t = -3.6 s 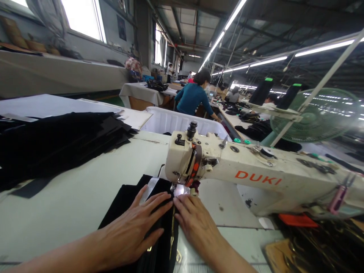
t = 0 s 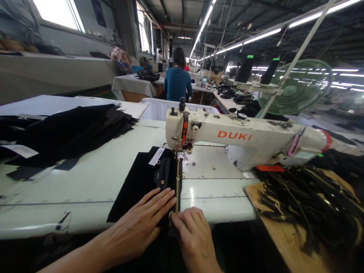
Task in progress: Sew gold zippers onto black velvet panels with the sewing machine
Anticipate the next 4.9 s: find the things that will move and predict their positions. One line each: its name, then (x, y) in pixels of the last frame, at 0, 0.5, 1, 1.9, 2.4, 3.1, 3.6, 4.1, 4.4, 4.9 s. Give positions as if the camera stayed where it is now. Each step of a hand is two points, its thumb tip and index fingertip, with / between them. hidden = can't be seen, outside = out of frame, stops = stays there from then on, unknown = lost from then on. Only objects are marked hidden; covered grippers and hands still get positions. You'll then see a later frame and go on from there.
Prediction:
black velvet panel with leather tab: (146, 182) (143, 183) (145, 170) (147, 164) (145, 165) (147, 162) (149, 152) (150, 149) stops
gold zipper on black tape: (178, 188) (176, 193) (177, 183) (177, 175) (177, 178) (175, 178) (175, 171) (175, 165) stops
left hand: (153, 223)/(179, 202) (161, 245)/(180, 201) (165, 198)/(181, 188) (171, 192)/(183, 182) (171, 207)/(184, 184) (165, 211)/(182, 180) (167, 190)/(180, 167) (168, 179)/(179, 166) (169, 176)/(178, 161) (170, 176)/(178, 160)
right hand: (178, 221)/(170, 215) (185, 183)/(176, 173) (179, 172)/(173, 164) (185, 164)/(183, 163) (185, 159)/(185, 159) (184, 171)/(176, 166) (186, 170)/(177, 161) (184, 174)/(173, 167) (185, 172)/(175, 162) (187, 171)/(177, 162)

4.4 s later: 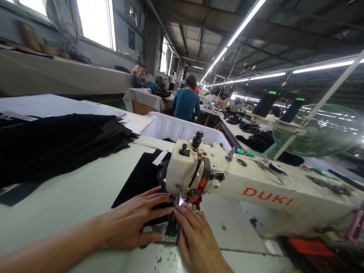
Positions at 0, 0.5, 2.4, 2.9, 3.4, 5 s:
black velvet panel with leather tab: (142, 182) (143, 182) hidden hidden (229, 252) (228, 261)
gold zipper on black tape: (172, 216) (172, 213) hidden hidden (189, 270) (187, 254)
plain black velvet panel: hidden hidden (76, 140) hidden hidden outside

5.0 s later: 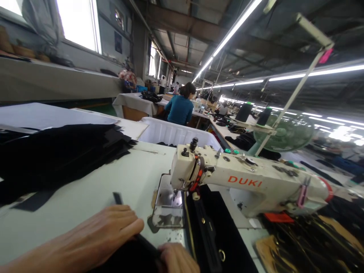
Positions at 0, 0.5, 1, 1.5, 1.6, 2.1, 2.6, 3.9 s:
black velvet panel with leather tab: (219, 231) (219, 231) (216, 237) (213, 243) (213, 241) (211, 233) (207, 216) (208, 210)
gold zipper on black tape: (189, 231) (189, 231) (182, 242) (173, 253) (174, 251) (175, 244) (175, 229) (176, 216)
plain black velvet panel: (134, 246) (143, 242) (165, 215) (137, 246) (138, 245) (136, 231) (143, 212) (142, 209)
left hand: (133, 230)/(128, 245) (164, 216)/(163, 223) (171, 214)/(174, 221) (171, 213)/(171, 217) (172, 212)/(172, 214) (169, 238)/(178, 219) (169, 232)/(181, 204) (166, 235)/(180, 206)

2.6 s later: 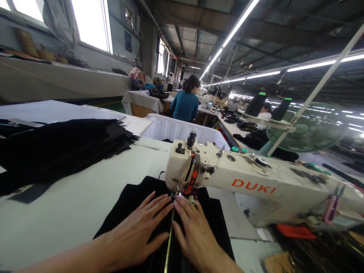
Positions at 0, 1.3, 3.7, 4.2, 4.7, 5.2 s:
black velvet panel with leather tab: (208, 224) (209, 217) (207, 244) (212, 251) (213, 254) (212, 251)
gold zipper on black tape: (170, 235) (172, 220) (170, 233) (172, 244) (171, 247) (171, 244)
plain black velvet panel: (135, 214) (135, 210) hidden (120, 241) (122, 242) (121, 244)
right hand: (175, 224)/(172, 206) (174, 224)/(173, 210) (166, 271)/(165, 264) outside outside outside

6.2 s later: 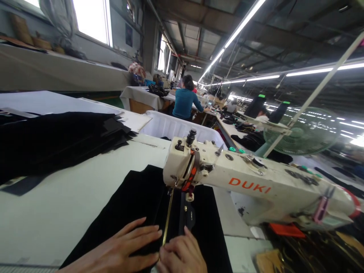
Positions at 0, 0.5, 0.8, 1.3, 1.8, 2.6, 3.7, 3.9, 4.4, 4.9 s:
black velvet panel with leather tab: (204, 227) (204, 216) (204, 209) (203, 204) (204, 204) (204, 204) (204, 199) stops
gold zipper on black tape: (168, 220) (170, 204) (171, 198) (170, 197) (170, 196) (170, 199) (170, 193) stops
plain black velvet panel: (130, 212) (136, 197) (138, 187) (141, 181) (141, 180) stops
left hand: outside/(163, 259) (139, 248)/(168, 223) (145, 231)/(169, 210) (159, 209)/(169, 203) (161, 206)/(170, 203) (159, 211)/(172, 204) (161, 207)/(171, 204) (161, 203)/(172, 200) (161, 198)/(169, 198) (160, 203)/(170, 204)
right hand: (163, 252)/(160, 256) (168, 225)/(163, 227) (170, 213)/(165, 212) (173, 206)/(170, 200) (173, 204)/(171, 201) (175, 205)/(177, 195) (173, 207)/(168, 197) (173, 207)/(169, 195) (170, 210)/(166, 198) (169, 209)/(167, 197)

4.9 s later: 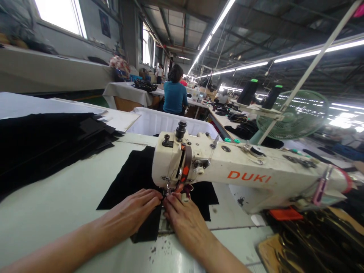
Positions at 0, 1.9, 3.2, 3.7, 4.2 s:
black velvet panel with leather tab: (201, 197) (128, 178) hidden hidden hidden
gold zipper on black tape: (164, 195) (99, 194) outside hidden hidden
plain black velvet panel: (131, 182) (32, 239) hidden hidden hidden
left hand: (154, 208)/(165, 206) (95, 236)/(105, 205) unknown
right hand: (166, 211)/(162, 199) (174, 242)/(166, 228) outside unknown

